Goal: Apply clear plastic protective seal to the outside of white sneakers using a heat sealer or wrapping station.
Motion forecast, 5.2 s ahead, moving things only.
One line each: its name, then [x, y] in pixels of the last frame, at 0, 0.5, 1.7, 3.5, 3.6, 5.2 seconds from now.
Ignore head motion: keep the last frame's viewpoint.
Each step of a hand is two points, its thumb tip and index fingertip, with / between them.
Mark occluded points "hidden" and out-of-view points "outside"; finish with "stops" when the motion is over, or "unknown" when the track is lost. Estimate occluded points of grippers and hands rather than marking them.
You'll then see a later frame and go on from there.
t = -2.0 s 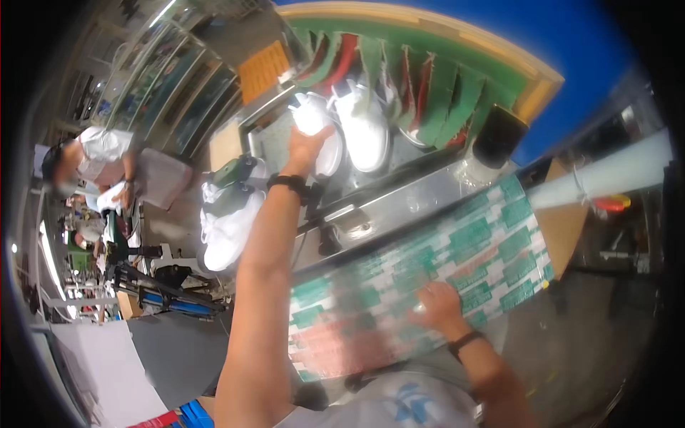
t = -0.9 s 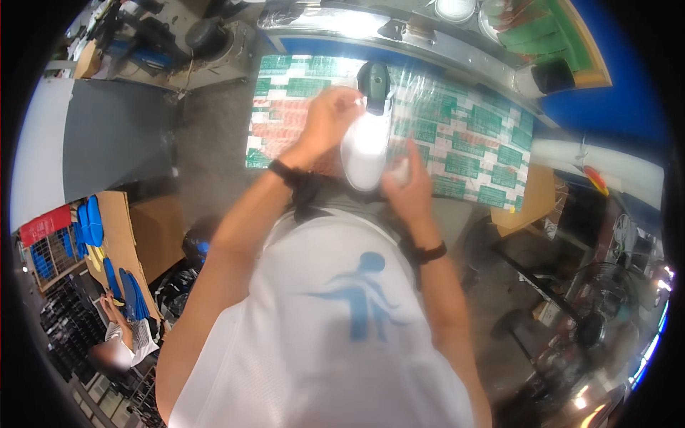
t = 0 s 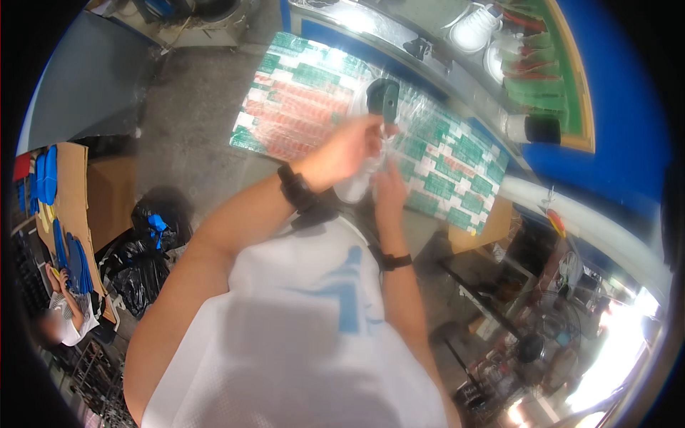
white sneaker on green last: [364, 150] [356, 146] [359, 135] [357, 144] stops
small white-handled hook tool: [384, 171] [382, 172] [336, 188] [390, 179] [386, 175] [344, 179]
left hand: [381, 115]/[386, 121] [398, 17]/[404, 6] [367, 111]/[386, 78] [375, 114]/[390, 82] [375, 114]/[389, 81] [382, 119]/[396, 86]
right hand: [378, 172]/[385, 157] [367, 172]/[393, 150] [323, 200]/[326, 168] [373, 189]/[392, 159] [372, 180]/[390, 150] [332, 185]/[361, 144]

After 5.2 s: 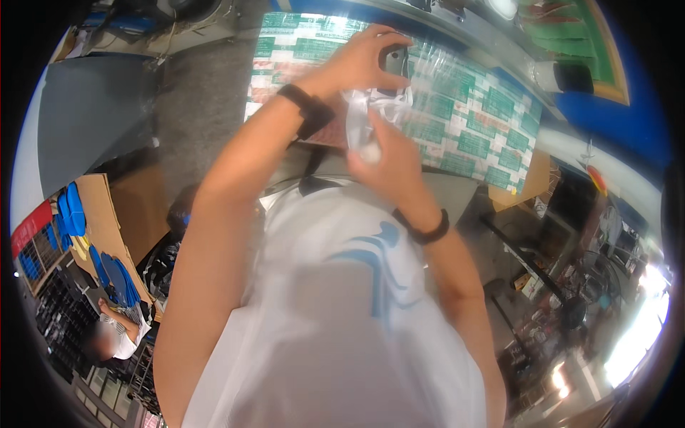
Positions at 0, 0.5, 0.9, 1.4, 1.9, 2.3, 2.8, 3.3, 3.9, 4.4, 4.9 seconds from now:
white sneaker on green last: [375, 109] [377, 108] [373, 115] [373, 114] [376, 111] [376, 112] [343, 88] [329, 56] outside stops
white sneaker on green last: hidden hidden hidden hidden hidden hidden hidden outside outside outside [384, 88]
small white-handled hook tool: [370, 152] [373, 157] [402, 172] [394, 174] [396, 165] [388, 157] [441, 135] [435, 122] [432, 124] [428, 122] [438, 116]
left hand: [401, 80]/[409, 43] [405, 84]/[414, 44] [398, 83]/[412, 43] [396, 83]/[409, 42] [394, 84]/[406, 43] [394, 85]/[406, 43] [318, 62]/[316, 43] [325, 53]/[299, 29] outside outside [384, 90]/[357, 60]
right hand: [358, 160]/[382, 112] [358, 160]/[381, 113] [380, 176]/[400, 129] [377, 174]/[403, 129] [376, 165]/[407, 118] [373, 165]/[400, 116] [429, 117]/[451, 102] [427, 116]/[443, 108] [423, 118]/[439, 115] [420, 118]/[435, 117] [428, 109]/[449, 99]

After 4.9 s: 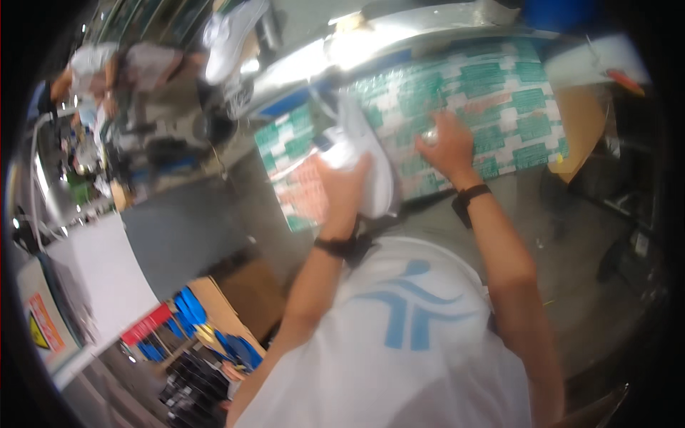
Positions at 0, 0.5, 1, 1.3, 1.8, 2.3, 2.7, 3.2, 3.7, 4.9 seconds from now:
white sneaker on green last: [359, 152] [348, 166] [353, 165] [351, 175] [352, 174] [350, 177] [348, 178] [351, 181] [353, 181] [345, 185]
small white-handled hook tool: [430, 136] [366, 198] [343, 216] [385, 213] [397, 228] [434, 206] [394, 198] [392, 226] [413, 249] [378, 230]
left hand: [360, 154]/[328, 141] [334, 144]/[324, 123] [351, 138]/[345, 102] [348, 143]/[341, 105] [352, 131]/[345, 104] [356, 135]/[345, 101] stops
right hand: [417, 136]/[428, 113] [360, 207]/[351, 157] [331, 229]/[331, 190] [371, 226]/[362, 186] [387, 230]/[383, 179] [416, 211]/[420, 172] [379, 206]/[382, 162] [381, 231]/[377, 183] [402, 248]/[396, 200] [368, 232]/[361, 188]

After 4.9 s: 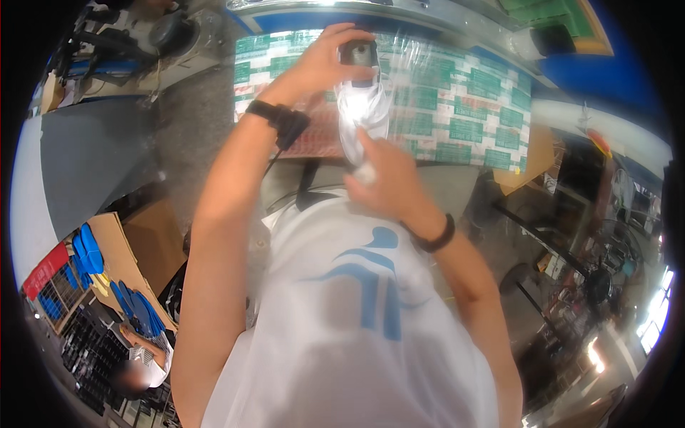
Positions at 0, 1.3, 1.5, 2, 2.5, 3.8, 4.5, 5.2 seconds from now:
white sneaker on green last: [363, 109] [339, 60] outside outside outside hidden hidden hidden
white sneaker on green last: outside outside outside outside outside [365, 119] [343, 105] [339, 104]
small white-handled hook tool: [365, 172] [391, 112] [407, 111] [402, 117] [397, 113] [408, 140] [354, 123] [346, 172]
left hand: [371, 74]/[374, 39] [316, 61]/[299, 48] outside outside outside [376, 78]/[380, 74] [302, 15]/outside [362, 63]/[365, 30]
right hand: [350, 172]/[363, 123] [378, 115]/[392, 92] [397, 111]/[410, 92] [391, 117]/[406, 105] [386, 114]/[405, 107] [399, 133]/[400, 119] [343, 126]/[355, 74] [336, 174]/[331, 140]

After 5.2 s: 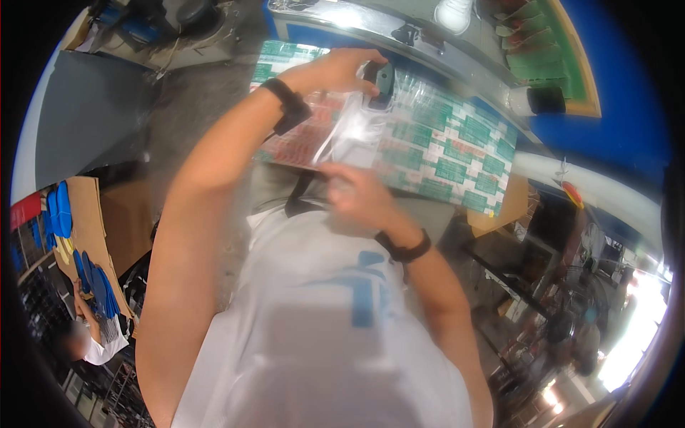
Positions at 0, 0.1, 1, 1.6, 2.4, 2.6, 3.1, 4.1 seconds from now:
small white-handled hook tool: [339, 188] [383, 161] [417, 183] [391, 148] [369, 159] [363, 157] [378, 182] [378, 173]
left hand: [374, 93]/[383, 63] [377, 98]/[386, 64] [379, 100]/[390, 66] [384, 102]/[395, 65] [388, 106]/[395, 69] [388, 106]/[396, 69] [386, 105]/[395, 67] [383, 104]/[395, 68]
right hand: [330, 188]/[331, 156] [366, 162]/[376, 131] [405, 179]/[423, 161] [375, 154]/[392, 122] [353, 162]/[378, 119] [346, 160]/[368, 120] [362, 183]/[379, 141] [368, 174]/[378, 160]

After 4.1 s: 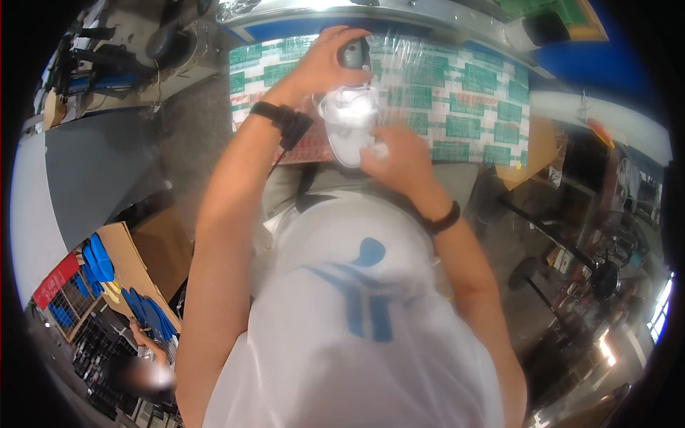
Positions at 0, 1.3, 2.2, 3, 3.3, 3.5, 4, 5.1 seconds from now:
white sneaker on green last: [350, 112] [303, 102] outside outside hidden hidden hidden hidden
white sneaker on green last: outside outside outside [343, 90] [358, 112] [353, 117] [340, 105] [349, 113]
small white-handled hook tool: [379, 151] [408, 118] [395, 123] [402, 111] [418, 110] [412, 128] [344, 135] [381, 122]
left hand: [363, 77]/[364, 35] [300, 88]/[292, 81] outside [349, 97]/[312, 73] [347, 96]/[326, 70] [335, 80]/[332, 67] [263, 38]/[244, 28] [361, 78]/[353, 33]
right hand: [368, 155]/[376, 137] [399, 116]/[409, 107] [385, 123]/[402, 114] [389, 111]/[404, 105] [402, 105]/[415, 96] [400, 123]/[411, 110] [332, 143]/[339, 88] [365, 131]/[374, 85]

